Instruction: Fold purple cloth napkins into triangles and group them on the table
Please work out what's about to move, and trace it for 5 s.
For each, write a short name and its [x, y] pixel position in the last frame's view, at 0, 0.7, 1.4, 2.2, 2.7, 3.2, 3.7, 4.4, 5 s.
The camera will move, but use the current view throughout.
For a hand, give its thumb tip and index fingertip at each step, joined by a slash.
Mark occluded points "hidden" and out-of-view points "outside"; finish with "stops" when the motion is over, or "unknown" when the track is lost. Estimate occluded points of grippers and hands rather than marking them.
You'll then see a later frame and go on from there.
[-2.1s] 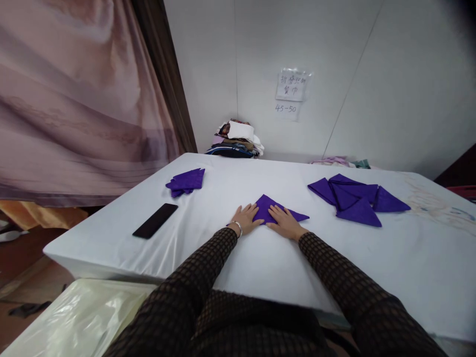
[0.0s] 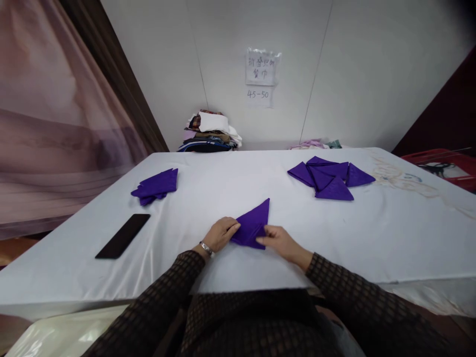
purple cloth napkin: [253, 227] [255, 218] [255, 218] [255, 219] [255, 218] [255, 219] [253, 219] [252, 220] [255, 216]
left hand: [240, 224]/[242, 227] [237, 219]/[237, 211] [236, 216]/[236, 210] [235, 216]/[235, 211] [232, 221]/[235, 211] [230, 223]/[233, 213] [220, 230]/[224, 218] [224, 228]/[227, 229] [262, 229]/[262, 215]

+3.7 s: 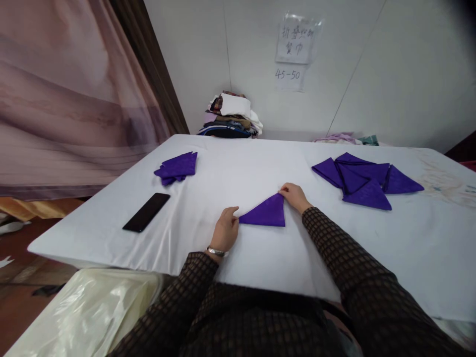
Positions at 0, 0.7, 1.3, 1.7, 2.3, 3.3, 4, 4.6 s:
left hand: [235, 221]/[240, 209] [239, 219]/[241, 220] [279, 227]/[279, 212] [280, 230]/[278, 213] [279, 230]/[278, 214] [275, 231]/[276, 210] [265, 230]/[262, 213] [267, 231]/[264, 213]
right hand: [280, 192]/[280, 193] [279, 192]/[281, 193] [279, 192]/[280, 193] [282, 187]/[281, 186] [261, 205]/[260, 193] [266, 223]/[267, 203] [265, 227]/[267, 207] [267, 209]/[270, 192]

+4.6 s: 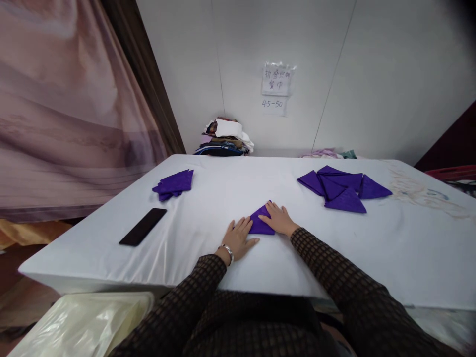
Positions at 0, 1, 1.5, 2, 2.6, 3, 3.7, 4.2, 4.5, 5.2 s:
left hand: [258, 238]/[256, 222] [253, 217]/[252, 218] [254, 211]/[249, 211] [261, 220]/[255, 216] [264, 227]/[263, 226] [259, 224]/[258, 226] [244, 216]/[245, 212] [237, 214]/[244, 210] [271, 232]/[274, 219] [238, 210]/[240, 210]
right hand: [258, 217]/[260, 202] [260, 216]/[263, 202] [266, 205]/[272, 192] [272, 201]/[273, 196] [272, 200]/[270, 198] [279, 200]/[279, 200] [283, 207]/[279, 202] [283, 209]/[278, 207] stops

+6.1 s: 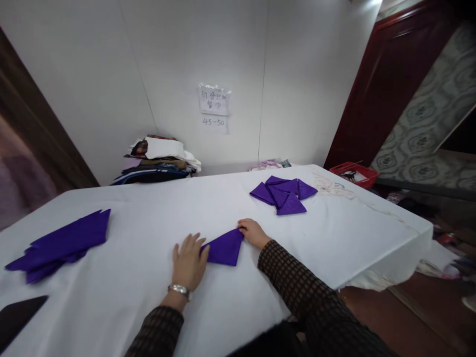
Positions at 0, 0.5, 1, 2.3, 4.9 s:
purple cloth napkin: [225, 249] [228, 247] [227, 252] [233, 261] hidden
left hand: [205, 248]/[207, 240] [231, 259]/[228, 243] [233, 259]/[228, 242] [225, 247]/[223, 249] [253, 243]/[252, 248]
right hand: [240, 230]/[235, 230] [241, 227]/[237, 229] [234, 228]/[230, 222] [235, 240]/[234, 226] unknown

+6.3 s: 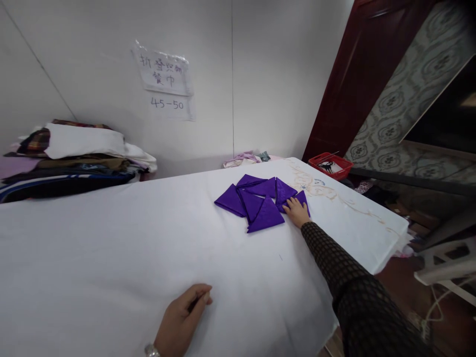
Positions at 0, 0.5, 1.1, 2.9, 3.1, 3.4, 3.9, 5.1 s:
purple cloth napkin: hidden hidden hidden hidden [0, 314] [15, 333] [20, 330] [20, 329]
right hand: [281, 210]/[281, 202] [280, 211]/[279, 203] [257, 264]/[249, 249] outside unknown

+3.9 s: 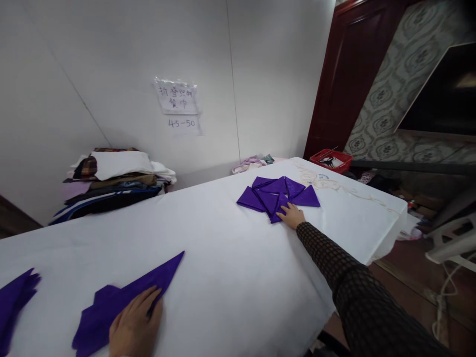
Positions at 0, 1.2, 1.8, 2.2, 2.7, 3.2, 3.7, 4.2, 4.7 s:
purple cloth napkin: [125, 298] [124, 298] [146, 296] [159, 303] [167, 288] [185, 278] [178, 289] [194, 276] [195, 276]
left hand: [158, 301]/[162, 290] [156, 299]/[159, 290] [168, 301]/[176, 287] [171, 313]/[173, 290] [134, 316]/[132, 299] [122, 328]/[131, 306] [98, 301]/[101, 282] [177, 307]/[176, 293] [188, 307]/[194, 302]
right hand: [277, 212]/[281, 207] [273, 204]/[274, 205] [233, 263]/[226, 245] [209, 299]/[194, 296] [212, 281]/[202, 280] [229, 250]/[227, 248] [242, 229]/[238, 223] [236, 261]/[229, 251] [215, 287]/[203, 287]

